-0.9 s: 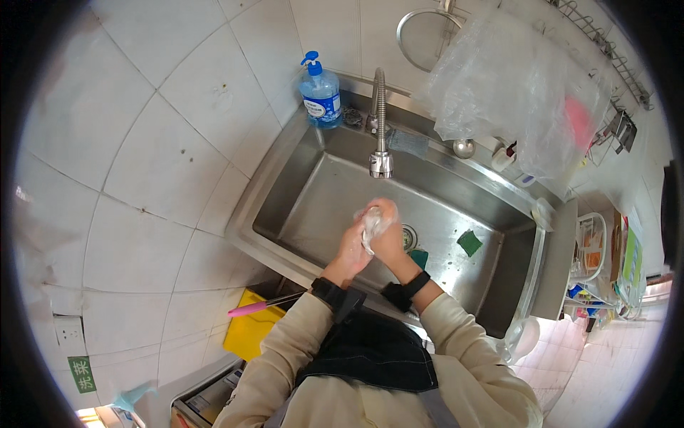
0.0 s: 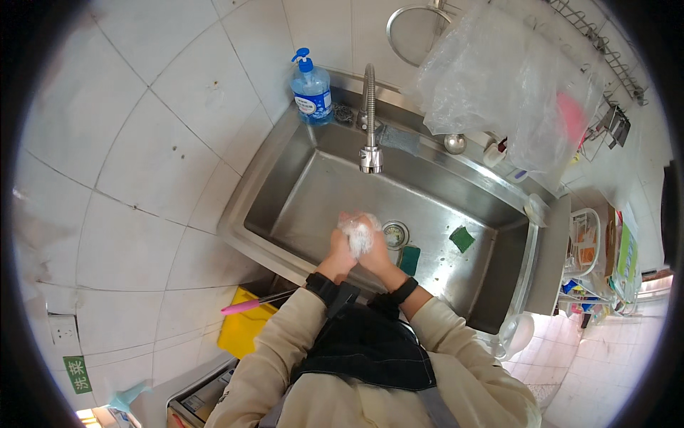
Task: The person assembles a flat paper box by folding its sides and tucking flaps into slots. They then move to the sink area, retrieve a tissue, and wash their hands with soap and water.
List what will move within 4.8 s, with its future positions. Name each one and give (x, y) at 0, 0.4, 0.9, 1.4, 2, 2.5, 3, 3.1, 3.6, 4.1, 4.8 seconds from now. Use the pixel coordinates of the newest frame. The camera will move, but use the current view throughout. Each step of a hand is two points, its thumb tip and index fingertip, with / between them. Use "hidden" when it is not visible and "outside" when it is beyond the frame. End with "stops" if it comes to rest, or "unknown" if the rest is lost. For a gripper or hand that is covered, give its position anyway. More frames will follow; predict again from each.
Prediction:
small white cloth: (359, 235) (365, 233) (362, 238) (361, 237) (362, 231) (366, 206) (371, 210) (370, 212) (369, 217) (371, 207) (355, 218)
left hand: (354, 220)/(361, 213) (362, 217)/(368, 212) (352, 217)/(362, 212) (356, 216)/(364, 210) (360, 213)/(367, 208) (364, 218)/(367, 209) (357, 202)/(360, 207) (349, 202)/(350, 198) (363, 216)/(364, 209) (355, 213)/(356, 201) (348, 218)/(344, 201)
right hand: (350, 234)/(351, 222) (356, 228)/(355, 218) (350, 236)/(349, 221) (352, 237)/(354, 220) (354, 226)/(356, 217) (365, 219)/(373, 197) (392, 200)/(386, 193) (389, 205)/(386, 191) (382, 199)/(382, 194) (393, 215)/(396, 197) (371, 219)/(368, 201)

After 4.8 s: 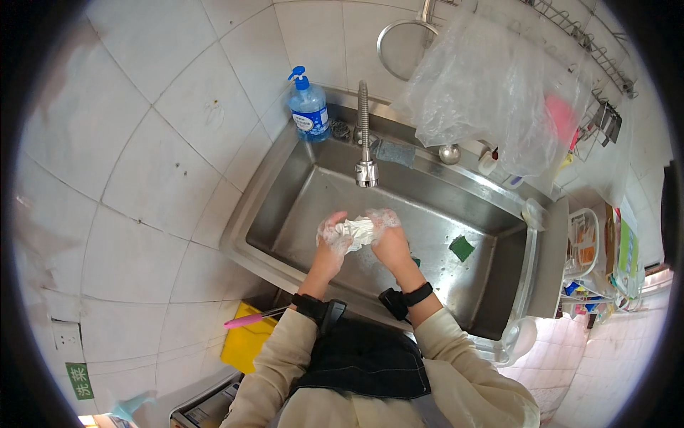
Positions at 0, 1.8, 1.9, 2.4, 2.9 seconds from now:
small white cloth: (356, 231) (354, 248) (357, 244) (354, 242) (368, 230)
left hand: (348, 231)/(345, 215) (348, 228)/(358, 222) (353, 226)/(360, 222) (347, 215)/(358, 216) (360, 220)/(371, 218)
right hand: (371, 232)/(367, 214) (349, 253)/(344, 232) (352, 249)/(347, 230) (354, 246)/(352, 221) (365, 225)/(365, 210)

